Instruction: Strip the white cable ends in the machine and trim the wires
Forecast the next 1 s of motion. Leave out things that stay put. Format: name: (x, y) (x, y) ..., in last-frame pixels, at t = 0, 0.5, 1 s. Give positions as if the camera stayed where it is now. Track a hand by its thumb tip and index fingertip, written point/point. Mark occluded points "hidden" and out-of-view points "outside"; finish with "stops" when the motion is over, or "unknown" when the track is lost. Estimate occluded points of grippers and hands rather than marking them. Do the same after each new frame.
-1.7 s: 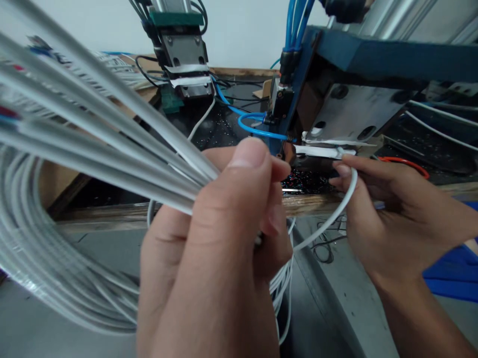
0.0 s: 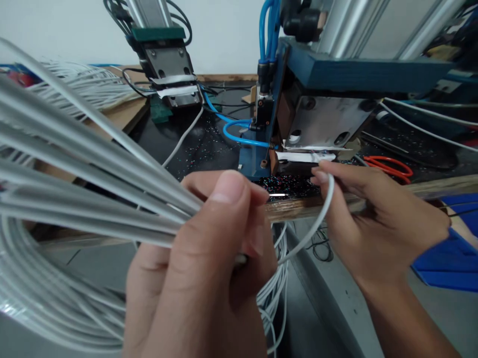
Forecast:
right hand: (327, 178)/(321, 166) (326, 178)/(323, 167) (336, 183)/(330, 164)

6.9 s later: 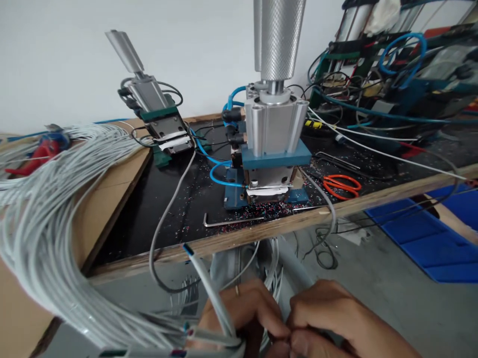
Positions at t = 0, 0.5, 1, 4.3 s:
bundle of white cables: (190, 336) (200, 328) (209, 321) (164, 253)
single white cable: (288, 343) (292, 299) (272, 297) (273, 230)
right hand: (285, 332)/outside (293, 301)/(291, 334) (274, 292)/(248, 309) (284, 204)/(268, 200)

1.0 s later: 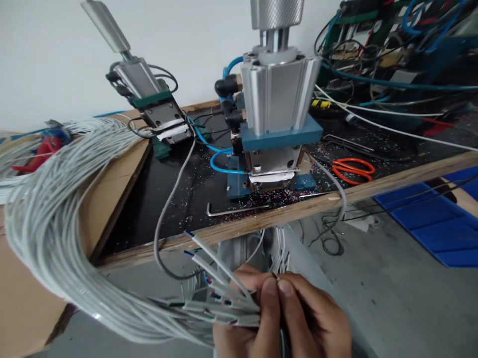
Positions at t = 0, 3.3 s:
bundle of white cables: (213, 308) (162, 243)
single white cable: (278, 283) (277, 217)
left hand: (282, 272)/(275, 287) (206, 216)/(197, 226)
right hand: (279, 279)/(253, 295) (289, 188)/(272, 185)

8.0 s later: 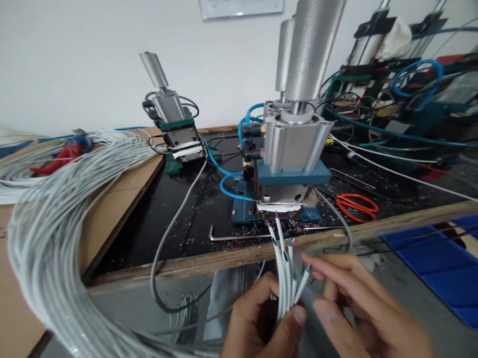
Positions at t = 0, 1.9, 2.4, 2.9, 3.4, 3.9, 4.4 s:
single white cable: hidden (291, 329) (291, 326) (282, 306) (280, 303) (278, 305) (276, 305)

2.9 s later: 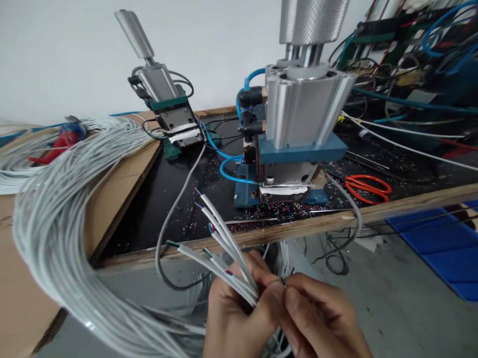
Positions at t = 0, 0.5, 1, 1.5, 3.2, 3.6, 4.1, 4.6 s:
bundle of white cables: (235, 276) (228, 280) (231, 279) (231, 281) (186, 236) (182, 253) (180, 257) (189, 258)
single white cable: (284, 285) (282, 283) (280, 285) (278, 285) (295, 233) (294, 234) (291, 229) (291, 226)
left hand: (276, 282)/(272, 295) (279, 276)/(274, 294) (271, 274)/(272, 284) (271, 274)/(269, 295) (254, 218)/(245, 246) (241, 231)/(252, 252) (254, 235)/(253, 253) (261, 234)/(249, 255)

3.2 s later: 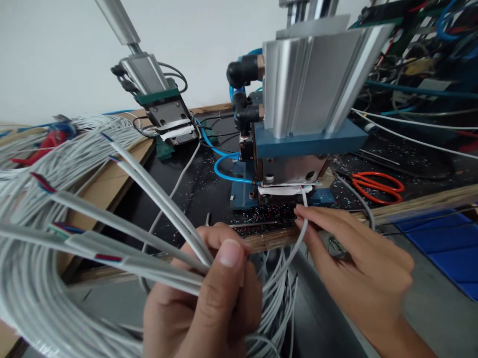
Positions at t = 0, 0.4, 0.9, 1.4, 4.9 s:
bundle of white cables: (157, 257) (147, 282) (147, 286) (161, 285) hidden
left hand: (250, 228)/(238, 265) (232, 246)/(246, 275) (249, 251)/(248, 275) (258, 249)/(243, 276) unknown

